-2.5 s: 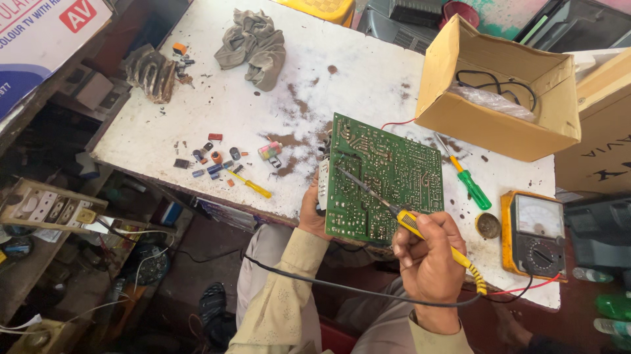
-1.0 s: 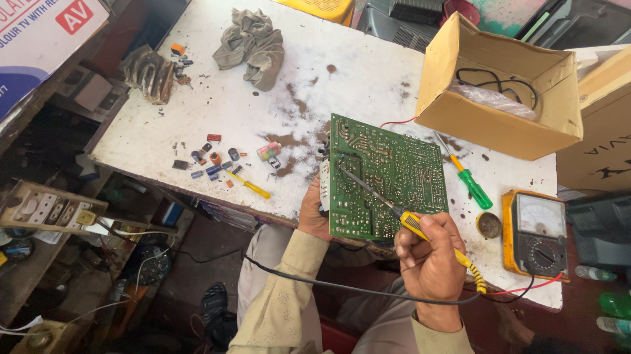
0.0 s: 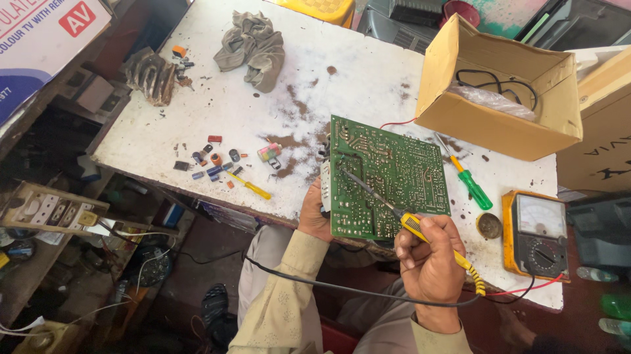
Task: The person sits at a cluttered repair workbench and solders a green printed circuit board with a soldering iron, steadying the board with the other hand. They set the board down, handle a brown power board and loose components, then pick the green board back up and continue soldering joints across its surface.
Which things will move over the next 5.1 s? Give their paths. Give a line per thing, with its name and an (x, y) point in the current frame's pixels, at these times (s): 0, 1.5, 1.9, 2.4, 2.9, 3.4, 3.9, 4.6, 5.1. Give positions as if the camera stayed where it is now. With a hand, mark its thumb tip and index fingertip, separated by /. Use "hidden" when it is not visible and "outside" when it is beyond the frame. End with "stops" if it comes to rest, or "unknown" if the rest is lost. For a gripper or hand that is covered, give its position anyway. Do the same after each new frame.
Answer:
green printed circuit board: (386, 178) (384, 179) (353, 178) (379, 182) (386, 180) stops
yellow-handled soldering iron: (413, 223) (433, 240) (494, 324) (504, 303) (415, 219) stops
left hand: (334, 179)/(342, 166) (321, 175)/(338, 164) (318, 182)/(328, 178) (338, 186)/(344, 172) (326, 168)/(342, 157) (327, 172)/(339, 157) stops
right hand: (429, 221)/(420, 224) (455, 243)/(447, 241) (514, 326)/(504, 314) (525, 307)/(509, 297) (435, 218)/(421, 213) (429, 214)/(415, 210) (428, 214)/(416, 215) stops

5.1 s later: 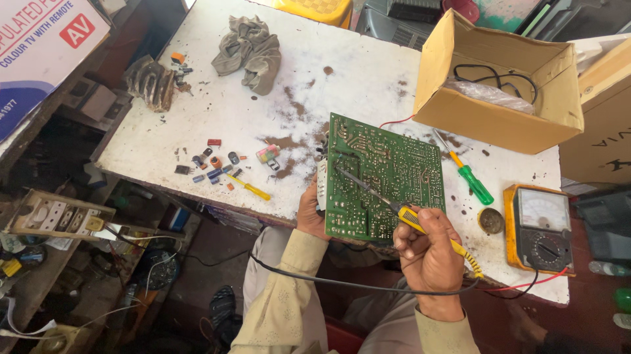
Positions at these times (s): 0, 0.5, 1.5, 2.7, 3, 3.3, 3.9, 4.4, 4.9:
green printed circuit board: (383, 177) (383, 177) (361, 181) (384, 179) stops
yellow-handled soldering iron: (410, 217) (408, 221) (505, 316) (411, 216) stops
left hand: (327, 176)/(337, 159) (321, 170)/(337, 162) (315, 180)/(329, 173) (328, 179)/(336, 170) (330, 178)/(337, 170) (326, 178)/(336, 170) (328, 178)/(337, 168) (327, 177)/(335, 165) (325, 179)/(327, 162)
right hand: (428, 213)/(415, 214) (426, 218)/(413, 214) (527, 316)/(514, 310) (430, 214)/(416, 211) stops

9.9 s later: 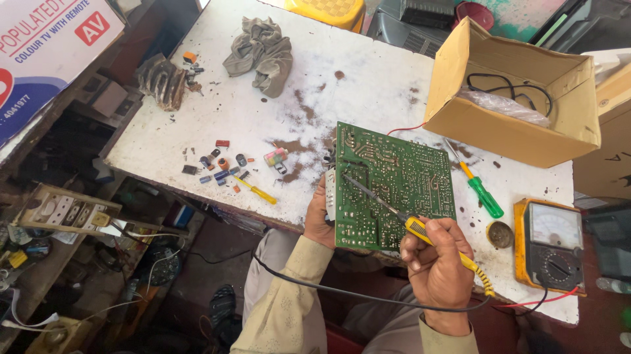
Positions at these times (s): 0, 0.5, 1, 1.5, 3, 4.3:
green printed circuit board: (393, 186) (393, 186) (394, 187) (393, 186) (380, 187) (391, 184)
yellow-handled soldering iron: (417, 228) (418, 227) (420, 228) (419, 229) (507, 334) (429, 178)
left hand: (339, 186)/(341, 169) (337, 185)/(341, 168) (339, 186)/(343, 169) (340, 187)/(341, 168) (321, 188)/(337, 180) (341, 187)/(340, 167)
right hand: (437, 225)/(425, 225) (436, 223)/(425, 223) (439, 225)/(428, 225) (438, 226)/(427, 226) (519, 320)/(506, 330) (435, 172)/(428, 163)

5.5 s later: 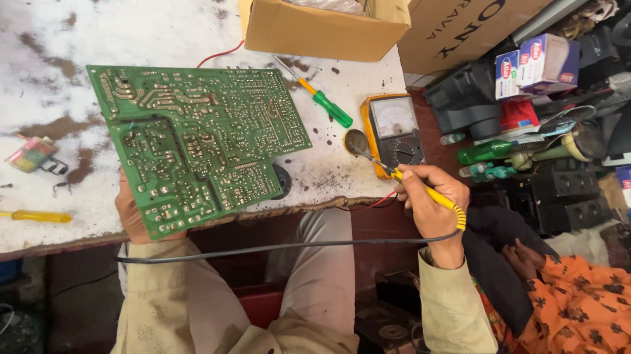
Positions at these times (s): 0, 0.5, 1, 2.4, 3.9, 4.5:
green printed circuit board: (197, 142) (208, 139) (230, 127) stops
yellow-handled soldering iron: (404, 178) (401, 173) (299, 165) (267, 159) (270, 161) (272, 161)
left hand: (129, 166)/(139, 148) (138, 162)/(144, 138) (156, 153)/(150, 129) (159, 155)/(149, 127) (167, 154)/(152, 128) (165, 155)/(148, 127)
right hand: (409, 172)/(402, 167) (409, 168)/(404, 169) (321, 154)/(310, 156) (283, 147)/(270, 151) (286, 149)/(273, 156) (286, 150)/(277, 156)

